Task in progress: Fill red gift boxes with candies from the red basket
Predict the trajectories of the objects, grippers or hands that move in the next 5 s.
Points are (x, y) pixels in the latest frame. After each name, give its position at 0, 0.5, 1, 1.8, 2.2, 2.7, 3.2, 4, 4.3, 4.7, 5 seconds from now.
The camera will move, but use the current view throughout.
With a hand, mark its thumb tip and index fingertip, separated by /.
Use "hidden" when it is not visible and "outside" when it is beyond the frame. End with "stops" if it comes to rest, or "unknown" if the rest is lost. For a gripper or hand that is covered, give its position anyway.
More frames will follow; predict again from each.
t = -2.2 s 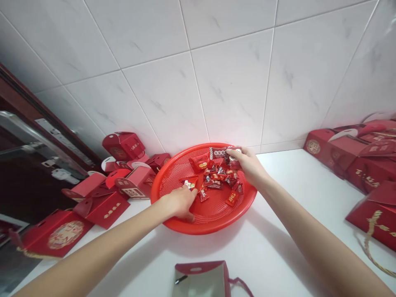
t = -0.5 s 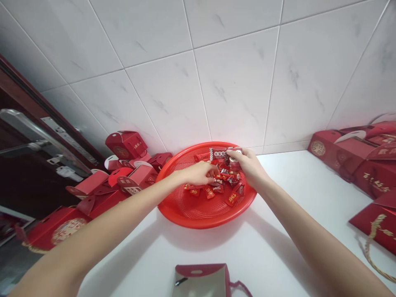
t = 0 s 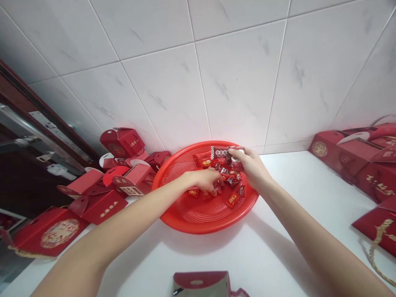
handful of red wrapped candies: (228, 155) (227, 155) (227, 156) (226, 155) (227, 155) (227, 155) (227, 155) (226, 151) (227, 153) (219, 156) (209, 162)
red candy packet with gold lettering: (233, 199) (233, 199) (233, 199) (228, 181) (221, 174) (216, 166) (214, 164) (211, 154) hidden hidden hidden
left hand: (214, 195)/(221, 192) (219, 183)/(218, 178) (209, 184)/(217, 178) (222, 192)/(230, 193) (221, 177)/(222, 177) (221, 173)/(222, 171) (221, 171)/(217, 167) (216, 159)/(221, 153) (206, 164)/(210, 154) (201, 170)/(202, 156) (195, 171)/(195, 168)
right hand: (227, 150)/(230, 153) (227, 149)/(229, 153) (227, 149)/(229, 153) (226, 149)/(230, 153) (226, 149)/(229, 153) (227, 149)/(228, 152) (227, 148)/(228, 152) (228, 147)/(227, 148) (229, 148)/(229, 149) (222, 151)/(221, 151) (215, 156)/(211, 157)

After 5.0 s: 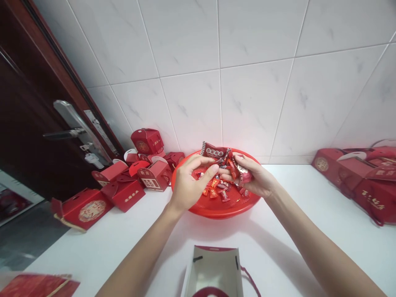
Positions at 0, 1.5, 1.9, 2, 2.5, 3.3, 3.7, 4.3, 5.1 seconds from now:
red gift box with dark red cord handles: (215, 274) hidden (233, 254) (234, 256) (236, 267) (236, 268) (236, 269) (235, 265) (234, 253)
handful of red wrapped candies: (226, 161) (239, 195) (241, 217) (241, 224) (234, 248) (228, 258) stops
right hand: (232, 157)/(228, 157) (230, 194)/(230, 191) (230, 223)/(228, 225) (230, 233)/(229, 238) (225, 245)/(217, 254) (215, 240)/(209, 247) (225, 233)/(221, 247) (236, 234)/(235, 250) (236, 212)/(241, 208)

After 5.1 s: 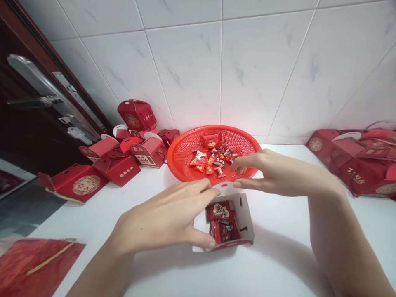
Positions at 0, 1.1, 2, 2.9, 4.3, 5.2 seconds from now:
red gift box with dark red cord handles: (226, 219) (224, 251) (227, 232) (229, 225) (233, 238) (241, 264)
left hand: (216, 241)/(220, 202) (208, 259)/(228, 215) (207, 205)/(224, 201) (217, 209)/(226, 199) (228, 238)/(235, 224) (234, 232)/(226, 197)
right hand: (232, 184)/(237, 181) (239, 282)/(251, 217) (236, 261)/(235, 216) (247, 251)/(241, 213) (250, 227)/(239, 214) (295, 221)/(284, 192)

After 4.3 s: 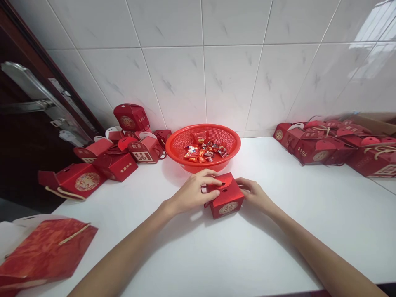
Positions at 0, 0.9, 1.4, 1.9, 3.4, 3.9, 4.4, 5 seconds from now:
red gift box with dark red cord handles: (224, 196) (229, 201) (228, 184) (250, 194) hidden hidden hidden hidden
orange-red patterned gift box with gold rope handles: (48, 247) (48, 247) (48, 247) (48, 247) (48, 247) (48, 247) (72, 217) (92, 190)
left hand: (220, 191)/(224, 185) (223, 186)/(216, 169) (243, 127)/(235, 127) (285, 136)/(273, 141) (107, 245)/(125, 223) outside unknown
right hand: (235, 189)/(227, 184) (252, 160)/(249, 151) (235, 144)/(235, 130) (242, 158)/(241, 140) unknown

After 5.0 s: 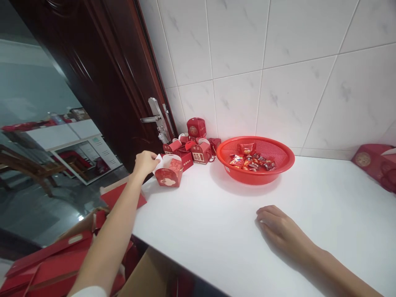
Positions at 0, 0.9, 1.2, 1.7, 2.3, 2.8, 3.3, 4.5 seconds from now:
orange-red patterned gift box with gold rope handles: (169, 171) (245, 196) (249, 199) (248, 203) (252, 205) (251, 209) stops
left hand: (158, 161)/(159, 160) (235, 177)/(243, 178) (241, 183)/(250, 186) (229, 185)/(240, 178) (236, 182)/(244, 179) (237, 169)/(244, 171) (252, 154)/(254, 155) (269, 150)/(263, 152)
right hand: (261, 221)/(259, 230) (261, 196)/(248, 186) (263, 196)/(258, 195) (275, 200)/(268, 188) (279, 191)/(272, 184) (290, 187)/(280, 187) (273, 190)/(271, 197) (284, 150)/(279, 153)

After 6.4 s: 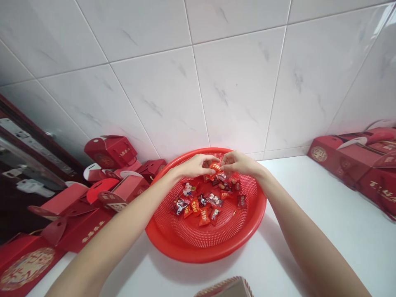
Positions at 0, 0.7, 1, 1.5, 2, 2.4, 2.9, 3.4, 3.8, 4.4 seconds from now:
small orange wrapped candy: (215, 167) (218, 166) (219, 165) (220, 162) (221, 162) (222, 161) (221, 161) (221, 161) hidden hidden
small red wrapped candy: hidden hidden hidden hidden hidden hidden (208, 177) (213, 167) stops
left hand: (218, 173)/(221, 163) (219, 171)/(223, 164) (220, 165)/(219, 167) (211, 166)/(213, 169) (199, 180)/(208, 182) (203, 177)/(213, 180) (206, 182)/(208, 183) (213, 173)/(214, 170) (210, 168)/(210, 169) (215, 169)/(213, 170)
right hand: (220, 169)/(222, 168) (219, 166)/(220, 172) (216, 167)/(222, 175) (218, 166)/(223, 170) (222, 166)/(224, 168) (222, 167)/(224, 169) (222, 167)/(224, 168) (221, 165)/(225, 168) (243, 140)/(239, 140) (241, 154)/(246, 156)

